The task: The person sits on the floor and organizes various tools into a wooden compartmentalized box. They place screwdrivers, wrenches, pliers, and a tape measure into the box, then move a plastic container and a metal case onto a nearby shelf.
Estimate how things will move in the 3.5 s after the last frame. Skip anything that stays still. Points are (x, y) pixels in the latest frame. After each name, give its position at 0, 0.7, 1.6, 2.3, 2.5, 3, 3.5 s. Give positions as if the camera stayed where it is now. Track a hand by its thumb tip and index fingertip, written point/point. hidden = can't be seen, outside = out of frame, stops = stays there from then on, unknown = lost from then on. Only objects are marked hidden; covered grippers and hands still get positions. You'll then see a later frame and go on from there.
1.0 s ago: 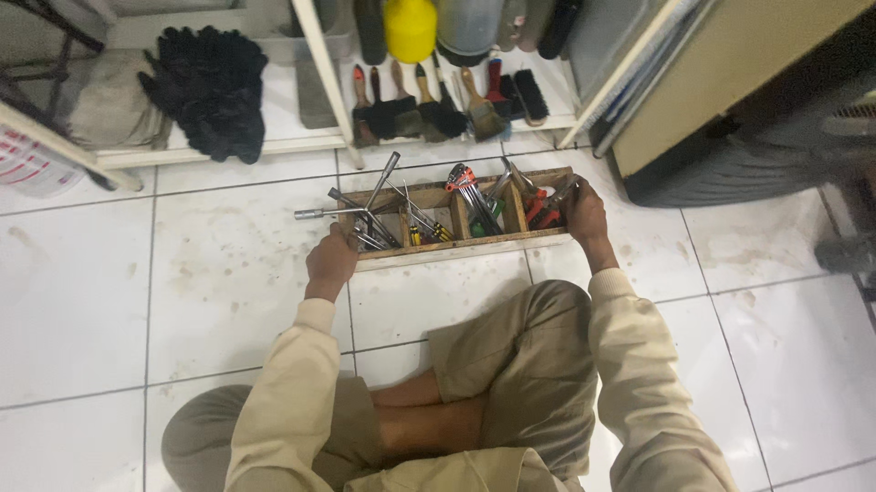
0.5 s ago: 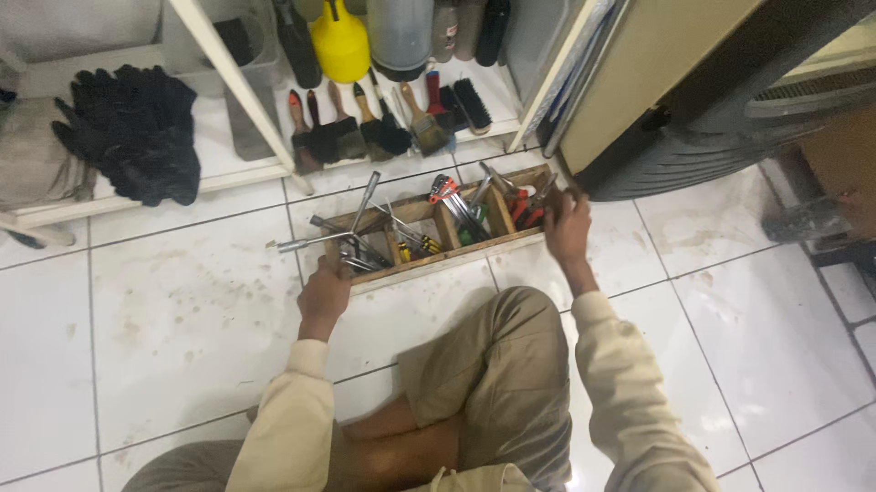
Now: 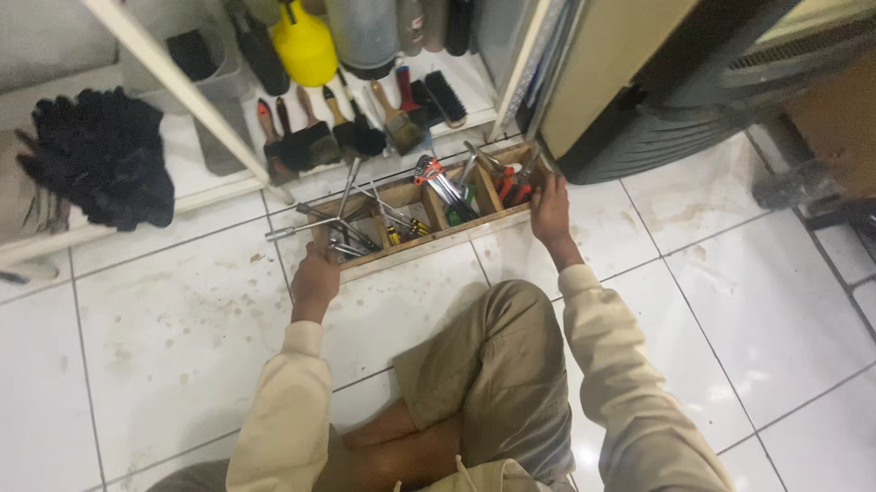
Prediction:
wooden compartment toolbox with tools: (428, 212) (433, 199) (436, 196) stops
left hand: (325, 252)/(317, 252) (328, 230)/(327, 242) (333, 227)/(327, 231) stops
right hand: (538, 185)/(543, 171) (541, 175)/(548, 164) (542, 178)/(555, 160) (388, 144)/(402, 112) (394, 133)/(401, 115) (407, 103)/(417, 95) (427, 116)/(426, 102)

